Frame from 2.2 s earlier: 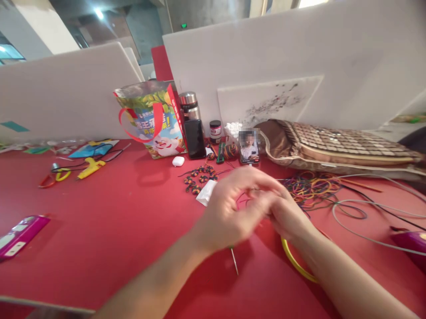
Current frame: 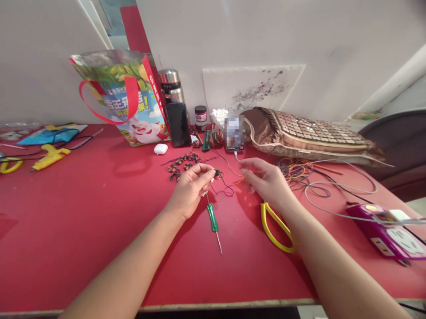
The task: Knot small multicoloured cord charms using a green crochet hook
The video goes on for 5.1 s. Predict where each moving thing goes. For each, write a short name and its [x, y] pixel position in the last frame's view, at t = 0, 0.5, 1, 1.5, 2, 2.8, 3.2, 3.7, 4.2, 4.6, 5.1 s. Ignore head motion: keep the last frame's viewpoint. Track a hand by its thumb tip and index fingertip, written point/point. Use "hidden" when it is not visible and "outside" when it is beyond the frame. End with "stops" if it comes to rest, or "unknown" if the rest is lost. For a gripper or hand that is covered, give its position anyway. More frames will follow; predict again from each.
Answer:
green crochet hook: [212, 218] [211, 215] [218, 227] [258, 191] [238, 187] [244, 188] [246, 186] [244, 188] [244, 192] [260, 179] [253, 172]
small dark knotted cord charm: [218, 174] [201, 161] [207, 164] [211, 167] [223, 176] [227, 179] [227, 178] [228, 178] [224, 178] [216, 172] [220, 174]
left hand: [220, 171]/[212, 174] [203, 160]/[196, 162] [209, 164]/[202, 166] [213, 165]/[206, 167] [227, 175]/[222, 181] [231, 180]/[226, 181] [226, 177]/[225, 177] [230, 181]/[230, 176] [231, 181]/[232, 178] [220, 175]/[221, 169] [224, 176]/[224, 171]
right hand: [239, 171]/[237, 167] [209, 217]/[219, 211] [221, 230]/[219, 229] [243, 167]/[254, 187] [225, 176]/[221, 186] [223, 182]/[223, 177] [225, 179]/[227, 175] [225, 183]/[222, 170] [226, 190]/[220, 168] [277, 143]/[252, 163] [271, 143]/[255, 168]

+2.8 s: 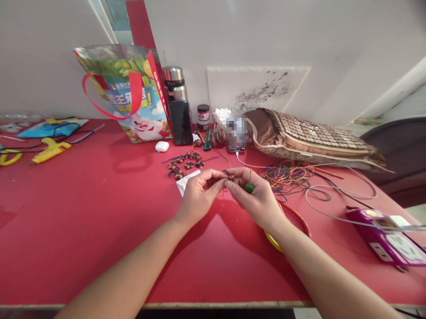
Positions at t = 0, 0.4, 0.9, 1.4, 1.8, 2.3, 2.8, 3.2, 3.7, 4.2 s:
green crochet hook: [248, 188] [250, 186] [248, 188] [247, 192] [264, 179] [257, 172] [242, 206] [237, 197] [252, 187] [253, 182]
small dark knotted cord charm: [228, 178] [229, 178] [230, 178] [226, 178] [218, 171] [222, 173] [223, 175] [218, 170] [215, 166] [215, 171]
left hand: [233, 180]/[227, 181] [228, 177]/[226, 177] [232, 180]/[232, 175] [233, 181]/[234, 177] [223, 175]/[224, 168] [226, 176]/[226, 170] [227, 174]/[225, 172] [221, 170]/[215, 175] [217, 167]/[217, 169] [220, 170]/[222, 168]
right hand: [224, 181]/[225, 176] [227, 179]/[229, 175] [227, 182]/[224, 170] [228, 190]/[222, 167] [281, 144]/[255, 163] [275, 144]/[257, 168] [216, 197]/[232, 203] [231, 180]/[226, 175] [242, 179]/[234, 174] [248, 174]/[239, 173]

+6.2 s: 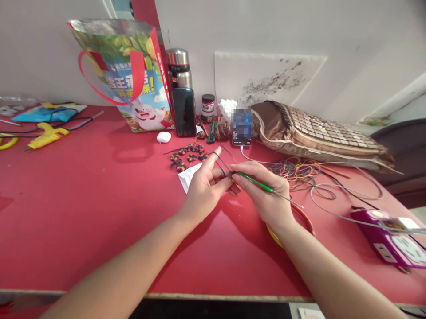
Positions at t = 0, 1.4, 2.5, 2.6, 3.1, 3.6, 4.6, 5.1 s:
green crochet hook: [256, 183] [268, 173] [259, 179] [257, 180] [255, 181] [259, 181] [252, 183] [248, 171]
small dark knotted cord charm: [230, 175] [240, 173] [232, 170] [230, 169] [227, 169] [226, 169] [227, 167] [227, 171]
left hand: [242, 175]/[222, 147] [226, 165]/[223, 176] [241, 174]/[236, 160] [240, 174]/[234, 160] [233, 171]/[228, 159] [231, 171]/[231, 155] [234, 169]/[229, 161] [233, 174]/[230, 159]
right hand: [234, 177]/[231, 170] [241, 171]/[246, 164] [235, 173]/[234, 167] [237, 174]/[232, 168] [240, 175]/[232, 165] [244, 173]/[235, 167] [239, 178]/[233, 162] [248, 165]/[237, 163]

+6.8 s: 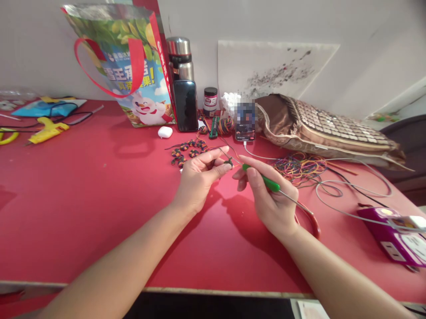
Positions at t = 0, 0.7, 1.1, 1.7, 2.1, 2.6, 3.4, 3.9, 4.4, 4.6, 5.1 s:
green crochet hook: [262, 178] [265, 189] [271, 185] [269, 187] [273, 181] [269, 181] [282, 170] stops
small dark knotted cord charm: [229, 162] [231, 165] [233, 175] [239, 170] [242, 171] [240, 169] [237, 172] [235, 168] stops
left hand: [236, 165]/[230, 148] [237, 168]/[234, 152] [240, 178]/[242, 160] [246, 175]/[245, 158] [245, 174]/[243, 156] [247, 173]/[240, 154] [243, 175]/[245, 160] [242, 171]/[240, 157] stops
right hand: [248, 173]/[240, 157] [245, 175]/[239, 171] [246, 174]/[233, 172] [246, 175]/[234, 166] [248, 171]/[244, 165] [244, 172]/[244, 167] [263, 162]/[259, 170] stops

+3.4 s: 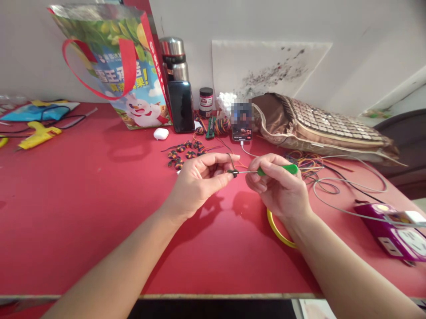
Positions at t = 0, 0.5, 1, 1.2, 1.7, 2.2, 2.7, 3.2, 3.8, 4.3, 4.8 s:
green crochet hook: [278, 170] [280, 171] [279, 172] [279, 172] [278, 171] [279, 172] [267, 188] [275, 182] [270, 178] [276, 172] [278, 172]
right hand: [259, 162]/[256, 170] [258, 160]/[255, 169] [258, 160]/[254, 167] [258, 160]/[254, 169] [257, 160]/[254, 169] [259, 160]/[255, 169] [241, 179]/[230, 168] [246, 171]/[236, 166] [243, 169]/[238, 163] [254, 168]/[252, 170] [255, 168]/[254, 169]

